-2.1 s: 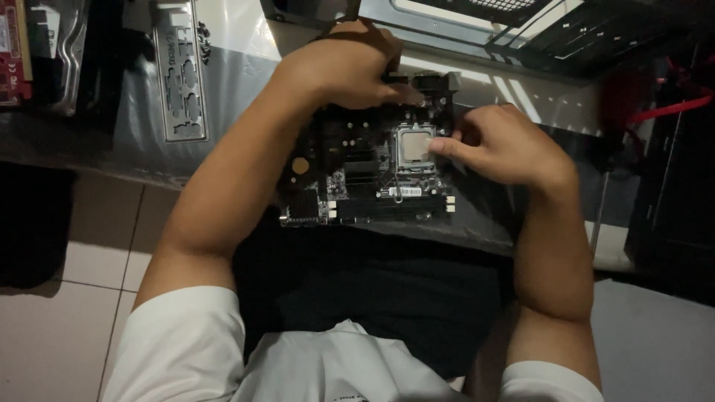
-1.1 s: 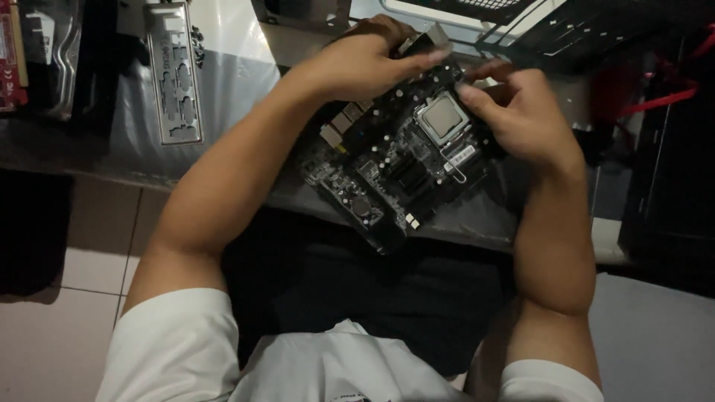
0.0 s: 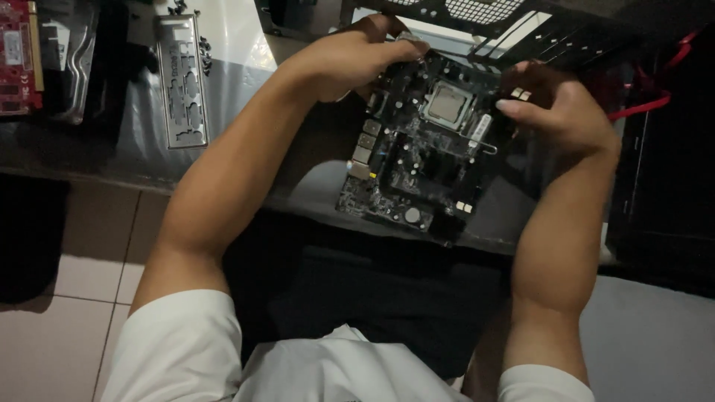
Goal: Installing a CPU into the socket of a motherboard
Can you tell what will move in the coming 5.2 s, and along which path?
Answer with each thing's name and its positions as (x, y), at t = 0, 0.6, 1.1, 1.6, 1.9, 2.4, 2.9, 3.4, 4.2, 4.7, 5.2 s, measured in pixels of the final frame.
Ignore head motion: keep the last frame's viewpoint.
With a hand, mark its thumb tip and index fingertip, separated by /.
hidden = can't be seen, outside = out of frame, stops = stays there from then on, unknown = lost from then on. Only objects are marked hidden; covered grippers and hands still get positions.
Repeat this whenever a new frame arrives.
black motherboard with CPU: (427, 146) (418, 152) (416, 153) (415, 155) (415, 155) (415, 155) (414, 159) (413, 159) (402, 177) (452, 134) (444, 138)
left hand: (417, 52)/(414, 47) (419, 81)/(404, 76) (407, 105)/(391, 68) (407, 101)/(387, 62) (410, 96)/(387, 59) (424, 98)/(386, 58) (438, 128)/(378, 77) (429, 130)/(377, 83) (414, 124)/(385, 125) (443, 90)/(401, 111) (421, 115)/(409, 117)
right hand: (511, 109)/(509, 73) (486, 102)/(491, 77) (476, 130)/(486, 79) (474, 141)/(483, 79) (466, 129)/(514, 147) (440, 132)/(472, 79) (433, 139)/(478, 71) (447, 132)/(471, 85) (448, 110)/(444, 87) (612, 59)/(558, 83) (505, 119)/(503, 117)

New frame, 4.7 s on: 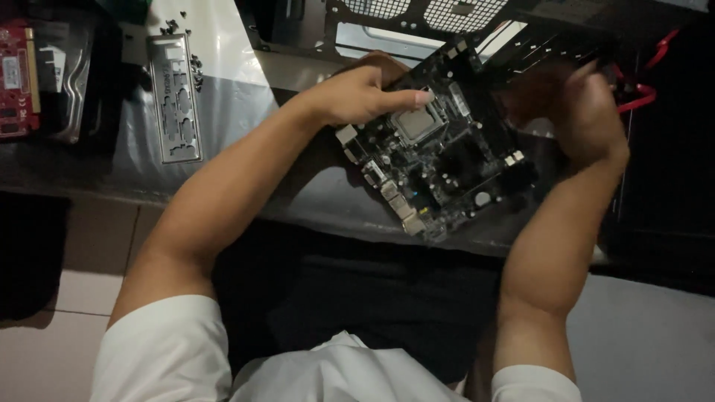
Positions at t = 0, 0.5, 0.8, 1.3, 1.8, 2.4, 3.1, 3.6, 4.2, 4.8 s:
black motherboard with CPU: (436, 142) (429, 145) (438, 153) (431, 157) (429, 162) stops
left hand: (424, 100)/(386, 121) (404, 125)/(394, 127) (390, 143)/(381, 134) (387, 138)/(389, 79) (372, 175)/(383, 84) (371, 176)/(381, 87) (372, 176)/(378, 91) (376, 177)/(385, 90) (375, 179)/(382, 92) (381, 159)/(387, 87)
right hand: (582, 67)/(536, 90) (487, 126)/(485, 124) (480, 97)/(470, 84) (448, 103)/(453, 93) (427, 153)/(445, 96) (420, 170)/(440, 96) (410, 176)/(443, 115) (415, 180)/(435, 99) (412, 182)/(432, 107) (424, 162)/(439, 93)

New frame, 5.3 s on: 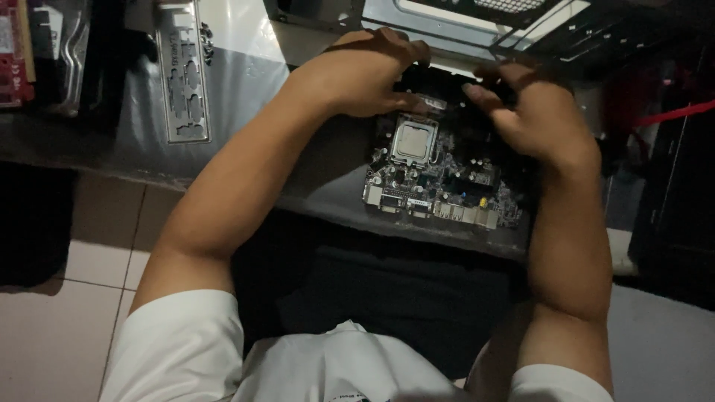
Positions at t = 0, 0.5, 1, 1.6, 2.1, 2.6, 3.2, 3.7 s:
left hand: (415, 106)/(419, 56) (415, 102)/(419, 55) (415, 102)/(424, 51) (413, 99)/(425, 49) (413, 97)/(427, 51) (431, 88)/(433, 50) (421, 64)/(410, 57) (400, 58)/(397, 62)
right hand: (476, 96)/(483, 75) (472, 94)/(481, 77) (468, 94)/(480, 73) (475, 93)/(489, 72) (476, 90)/(485, 72) (488, 91)/(496, 89) (491, 102)/(485, 92) (471, 93)/(473, 95)

